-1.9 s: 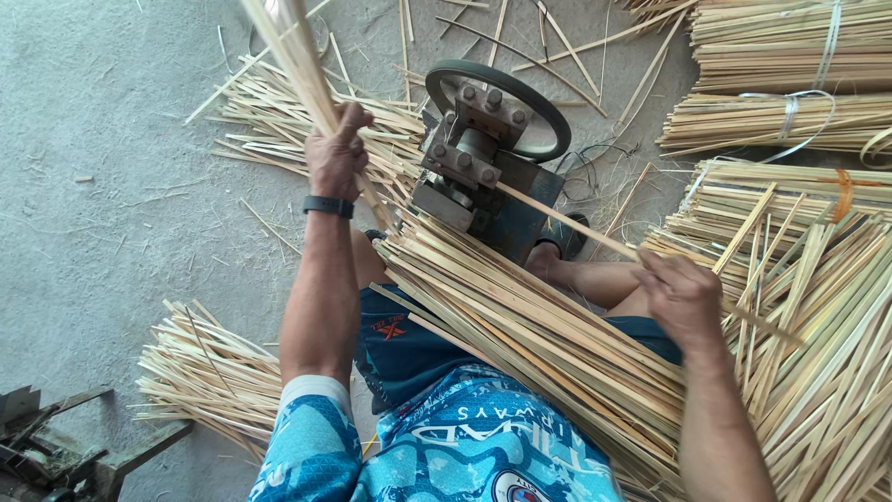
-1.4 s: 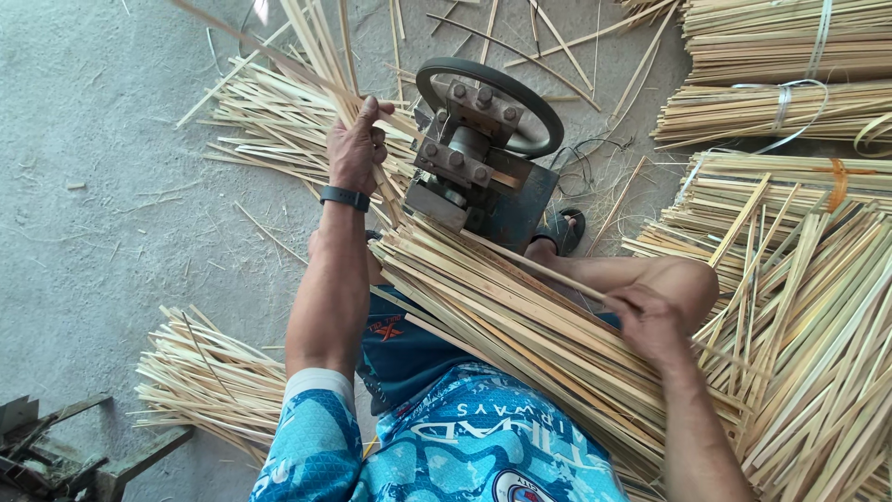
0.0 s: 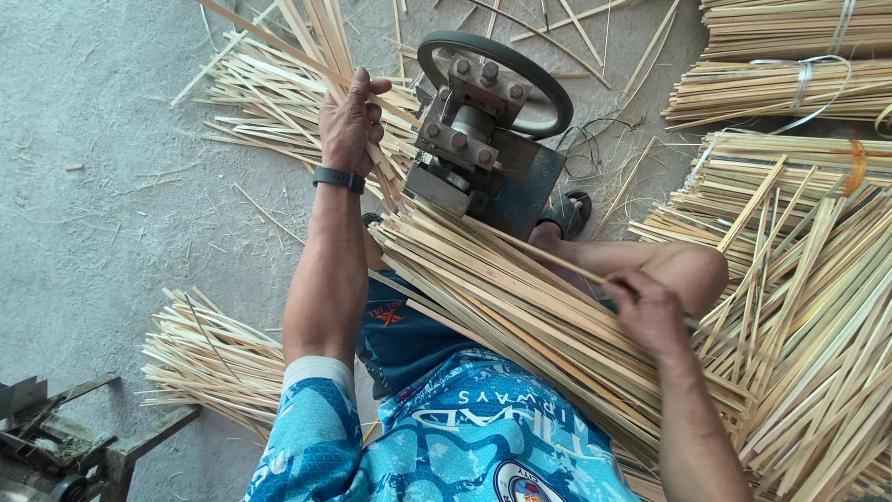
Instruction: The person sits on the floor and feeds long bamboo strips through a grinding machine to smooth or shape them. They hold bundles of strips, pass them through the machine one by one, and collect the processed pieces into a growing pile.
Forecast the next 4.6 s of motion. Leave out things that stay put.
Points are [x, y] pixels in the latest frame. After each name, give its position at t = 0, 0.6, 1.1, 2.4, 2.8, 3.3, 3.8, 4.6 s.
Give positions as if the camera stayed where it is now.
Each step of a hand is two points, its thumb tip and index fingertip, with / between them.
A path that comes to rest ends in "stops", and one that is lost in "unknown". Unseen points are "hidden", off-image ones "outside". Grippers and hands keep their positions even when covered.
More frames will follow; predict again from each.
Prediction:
handful of shaved bamboo strips: [343, 86] [316, 89] [337, 85] [320, 76] [218, 49] [293, 76] [273, 79] [179, 326]
bamboo strip: [592, 276] [602, 213] [330, 69] hidden hidden hidden hidden hidden
bamboo strip: hidden hidden [647, 282] [291, 56] hidden hidden hidden hidden
bamboo strip: hidden hidden hidden [683, 263] [550, 199] hidden hidden hidden
left hand: [359, 71]/[367, 84] [324, 78]/[332, 88] [349, 70]/[355, 82] [338, 66]/[345, 78] [215, 25]/[224, 36] [317, 72]/[308, 67] [312, 80]/[301, 63] [228, 408]/[206, 396]
right hand: [608, 293]/[605, 286] [593, 246]/[599, 235] [649, 282]/[648, 280] [645, 247]/[649, 243] [583, 288]/[581, 278] [583, 300]/[586, 291] [588, 297]/[591, 289] [589, 280]/[592, 271]

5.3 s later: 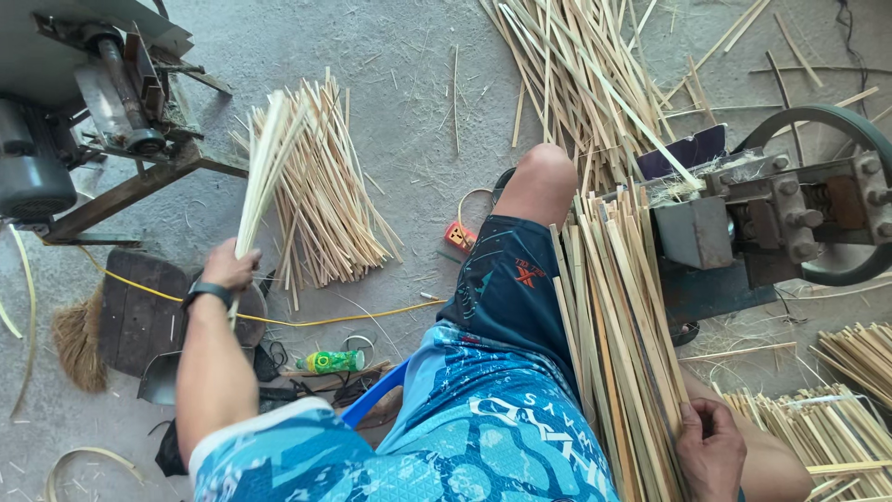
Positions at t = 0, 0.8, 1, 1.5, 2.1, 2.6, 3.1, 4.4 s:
handful of shaved bamboo strips: [259, 188] [388, 198] [388, 198] hidden hidden hidden hidden hidden
handful of shaved bamboo strips: hidden hidden hidden hidden hidden [691, 80] [718, 92] [682, 84]
bamboo strip: hidden outside outside [795, 465] [728, 93] hidden hidden hidden
bamboo strip: hidden hidden hidden hidden [727, 432] [833, 456] [738, 98] hidden
left hand: [263, 250]/[246, 245] [670, 150]/[648, 142] [671, 159]/[663, 171] [648, 91]/[628, 92] [742, 93]/[753, 90] [729, 97]/[713, 99] [742, 92]/[743, 103] [707, 101]/[698, 112]
right hand: [686, 404]/[692, 406] outside outside [778, 437]/[792, 432] [727, 442]/[732, 437] [767, 410]/[785, 402] [709, 437]/[717, 431] [803, 501]/[802, 501]

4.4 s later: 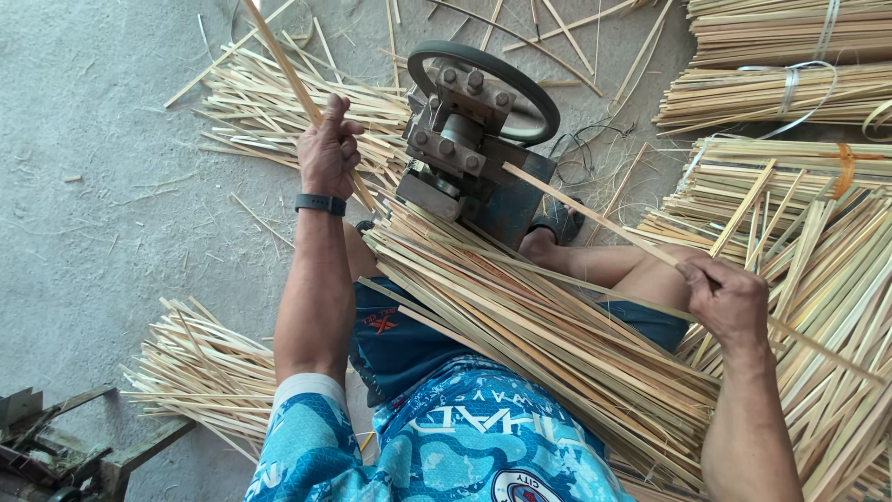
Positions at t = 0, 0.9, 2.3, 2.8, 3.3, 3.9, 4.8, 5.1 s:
handful of shaved bamboo strips: [309, 105] [319, 80] [294, 92] [329, 88] [285, 86] [328, 90] [285, 101] [322, 102]
bamboo strip: [690, 272] [324, 87] hidden hidden hidden hidden hidden hidden
bamboo strip: hidden hidden [654, 256] [356, 107] hidden hidden hidden hidden
bamboo strip: hidden hidden hidden [609, 285] [586, 219] [297, 69] hidden hidden
bamboo strip: hidden hidden hidden hidden hidden [634, 301] [680, 261] [567, 206]
left hand: [334, 101]/[347, 105] [343, 95]/[358, 97] [305, 87]/[329, 94] [339, 85]/[359, 93] [286, 82]/[316, 91] [342, 81]/[360, 94] [313, 101]/[326, 107] [351, 98]/[357, 101]
right hand: [683, 266]/[685, 266] [643, 293]/[644, 286] [616, 249]/[616, 236] [602, 288]/[603, 281] [593, 243]/[598, 229] [582, 291]/[588, 280] [595, 228]/[602, 223] [550, 245]/[552, 232]

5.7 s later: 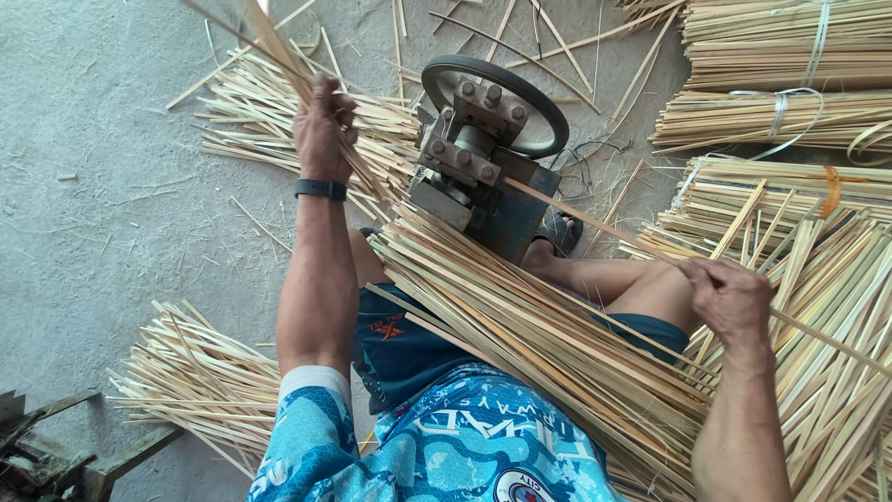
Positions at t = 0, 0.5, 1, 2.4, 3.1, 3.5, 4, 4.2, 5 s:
handful of shaved bamboo strips: [304, 91] [329, 103] [305, 88] [295, 96] [304, 67] outside outside [227, 58] [192, 388]
bamboo strip: [697, 275] [503, 183] [297, 74] hidden hidden hidden hidden hidden hidden
dark bamboo strip: hidden hidden hidden [685, 277] [302, 59] hidden hidden hidden hidden
left hand: [319, 80]/[335, 87] [351, 89]/[356, 96] [320, 79]/[332, 89] [312, 88]/[322, 99] [321, 54]/[329, 70] outside outside [243, 60]/[252, 84] [256, 334]/[232, 344]
right hand: [674, 263]/[681, 261] [560, 302]/[564, 288] [643, 306]/[640, 297] [665, 267]/[668, 266] [571, 297]/[573, 282] [567, 302]/[569, 287] [566, 300]/[567, 284] [564, 299]/[565, 284] [546, 283]/[550, 268]

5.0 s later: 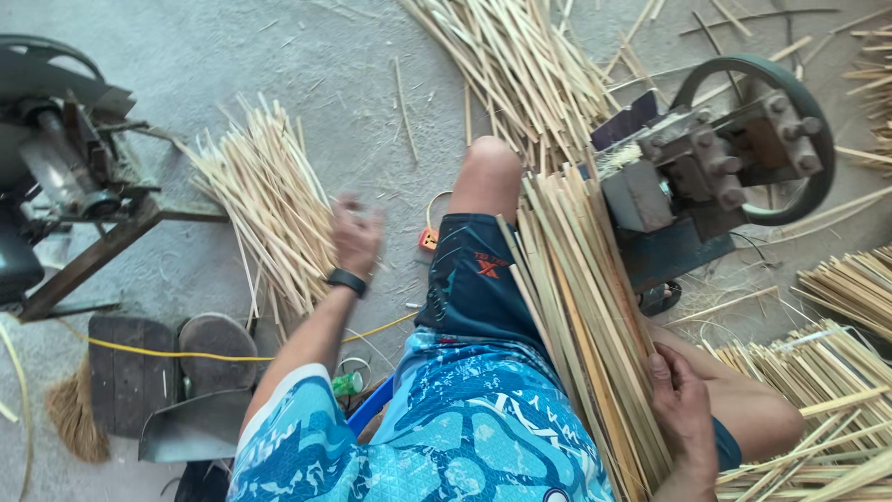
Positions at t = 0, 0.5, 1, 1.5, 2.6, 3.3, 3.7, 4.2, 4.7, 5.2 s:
large bundle of raw bamboo strips: [585, 335] [599, 352] [631, 392] [650, 406] stops
bamboo strip: hidden hidden [672, 359] [737, 390] [647, 1] outside outside outside outside outside
dark bamboo strip: hidden hidden hidden hidden hidden [676, 414] [665, 397] [765, 423] [651, 64] outside
left hand: [376, 213]/[351, 206] [588, 327]/[585, 321] [594, 323]/[595, 319] [585, 320]/[570, 317] [666, 43]/[678, 38] [591, 37]/[613, 42] [595, 33]/[617, 37] [622, 36]/[631, 54] [644, 53]/[644, 57] outside
right hand: [647, 358]/[654, 348] [605, 372]/[619, 330] [673, 392]/[672, 366] [740, 393]/[745, 387] [698, 374]/[706, 371] [715, 402]/[718, 396] [679, 399]/[684, 393] [765, 368]/[768, 360] [692, 379]/[702, 369] [701, 386]/[703, 381]

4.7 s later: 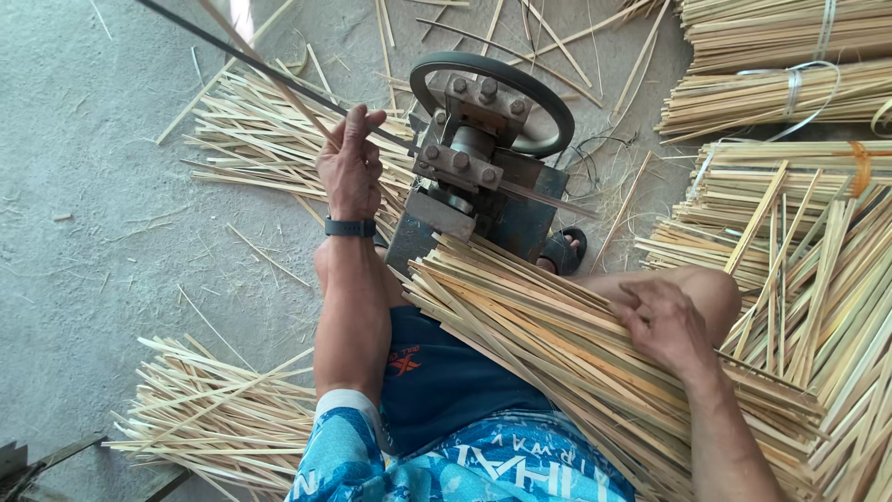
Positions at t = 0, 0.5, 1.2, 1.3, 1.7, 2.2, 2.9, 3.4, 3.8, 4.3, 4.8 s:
handful of shaved bamboo strips: hidden hidden hidden hidden hidden hidden [304, 107] [339, 105] [320, 96] [305, 98] [327, 104]
bamboo strip: [286, 91] [293, 85] [302, 77] [306, 70] [319, 60] [329, 92] hidden hidden hidden hidden hidden
dark bamboo strip: [362, 123] [365, 34] [553, 43] [553, 43] [553, 43] [553, 43] hidden hidden hidden hidden hidden
bamboo strip: hidden hidden [678, 305] [685, 305] [723, 281] [518, 182] hidden hidden hidden hidden hidden
bamboo strip: hidden hidden hidden hidden hidden hidden [723, 272] [433, 144] hidden hidden hidden
bamboo strip: hidden hidden hidden hidden hidden hidden hidden hidden [716, 291] [478, 164] [311, 85]
left hand: [355, 112]/[363, 109] outside outside [286, 4]/outside [339, 98]/[353, 87] [378, 109]/[382, 105] [298, 104]/[326, 95] [358, 95]/[375, 99] [327, 91]/[352, 95] [301, 98]/[330, 101] [337, 90]/[355, 91]
right hand: [616, 306]/[618, 291] [629, 304]/[628, 297] [657, 304]/[659, 294] [668, 306]/[671, 294] [709, 281]/[712, 269] [627, 269]/[637, 251] [687, 265]/[690, 256] [616, 303]/[621, 290] [688, 281]/[690, 273] [619, 277]/[622, 264] [627, 322]/[627, 312]

